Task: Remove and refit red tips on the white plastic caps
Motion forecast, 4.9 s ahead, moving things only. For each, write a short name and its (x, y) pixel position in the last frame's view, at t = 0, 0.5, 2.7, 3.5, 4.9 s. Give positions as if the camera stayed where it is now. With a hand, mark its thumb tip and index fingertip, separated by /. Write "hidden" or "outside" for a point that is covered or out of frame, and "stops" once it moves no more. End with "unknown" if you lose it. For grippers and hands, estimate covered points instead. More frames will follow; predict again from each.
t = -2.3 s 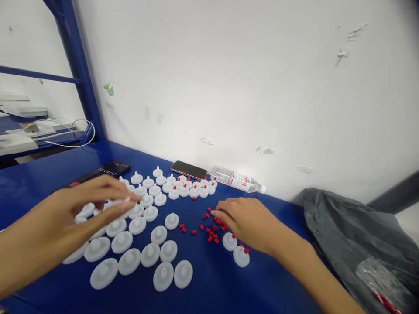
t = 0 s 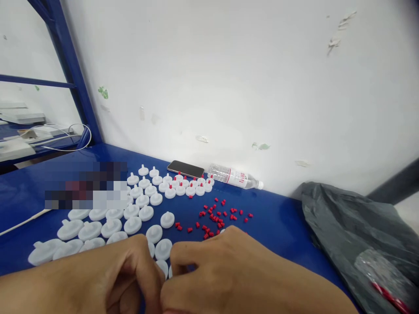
white plastic nozzle cap: (226, 238) (226, 238) (161, 231) (168, 188) hidden
right hand: outside (221, 213)/(224, 221) (242, 203)/(245, 213) (236, 213)/(234, 217) (206, 198)/(212, 219)

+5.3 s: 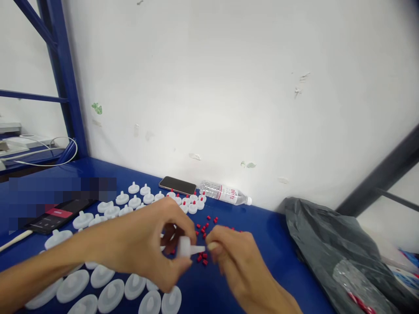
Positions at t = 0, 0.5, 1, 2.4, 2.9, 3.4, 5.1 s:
white plastic nozzle cap: (185, 248) (162, 204) hidden hidden hidden hidden hidden
white plastic nozzle cap: hidden hidden (162, 200) (188, 208) (183, 214) (178, 220) hidden
left hand: (175, 266)/(169, 268) (168, 212)/(163, 212) (171, 198)/(168, 206) (174, 227)/(179, 196) unknown
right hand: (217, 236)/(223, 261) (214, 252)/(208, 256) (222, 246)/(215, 249) (194, 201)/(202, 216) unknown

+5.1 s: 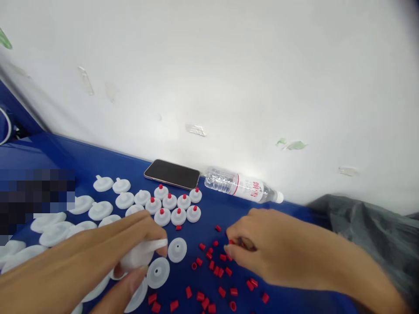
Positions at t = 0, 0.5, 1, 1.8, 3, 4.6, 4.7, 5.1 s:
white plastic nozzle cap: hidden (179, 232) (214, 211) stops
white plastic nozzle cap: hidden hidden hidden (169, 216) (152, 243) hidden hidden hidden
white plastic nozzle cap: (193, 214) (193, 214) (193, 214) (193, 214) (193, 214) (137, 305) (132, 309) (171, 245)
right hand: (237, 243)/(263, 258) (194, 218)/(207, 241) (206, 194)/(220, 209) (178, 233)/(169, 206) (228, 261)/(237, 267) (152, 288)/outside (154, 295)/outside (207, 273)/(217, 265)

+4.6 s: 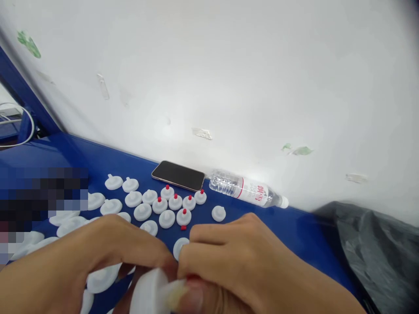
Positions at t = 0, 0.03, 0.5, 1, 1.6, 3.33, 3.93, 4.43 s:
white plastic nozzle cap: (151, 293) (147, 295) (179, 241) (195, 215) hidden (207, 219) stops
white plastic nozzle cap: hidden hidden hidden hidden hidden (179, 234) (192, 216) (191, 219)
right hand: (166, 277)/(196, 309) (168, 283)/(199, 313) (211, 273)/(221, 267) (208, 213)/(221, 236) (196, 213)/(206, 215) (233, 239)/(248, 255) (233, 220)/(234, 233) (243, 218)/(228, 224)

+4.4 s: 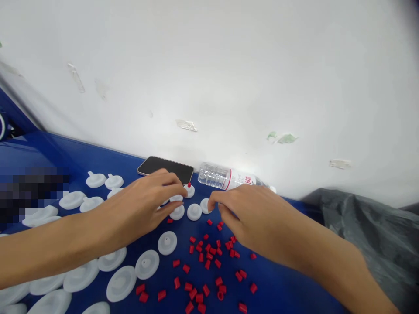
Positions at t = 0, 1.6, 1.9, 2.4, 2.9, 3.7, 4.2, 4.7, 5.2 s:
right hand: (228, 209)/(214, 216) (239, 212)/(264, 233) (224, 275)/(254, 285) (216, 266)/(247, 271) (209, 210)/(233, 225) (196, 186)/(224, 225) (247, 180)/(274, 210) (209, 274)/(222, 276) (202, 251)/(215, 257)

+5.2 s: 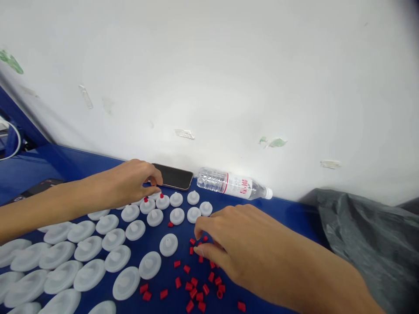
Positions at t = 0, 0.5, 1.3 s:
white plastic nozzle cap: (155, 193) (185, 207) (179, 196)
left hand: (159, 188)/(159, 189) (185, 196)/(191, 194) (184, 208)/(198, 173)
right hand: (200, 249)/(212, 255) (179, 215)/(189, 209) (179, 211)/(177, 186)

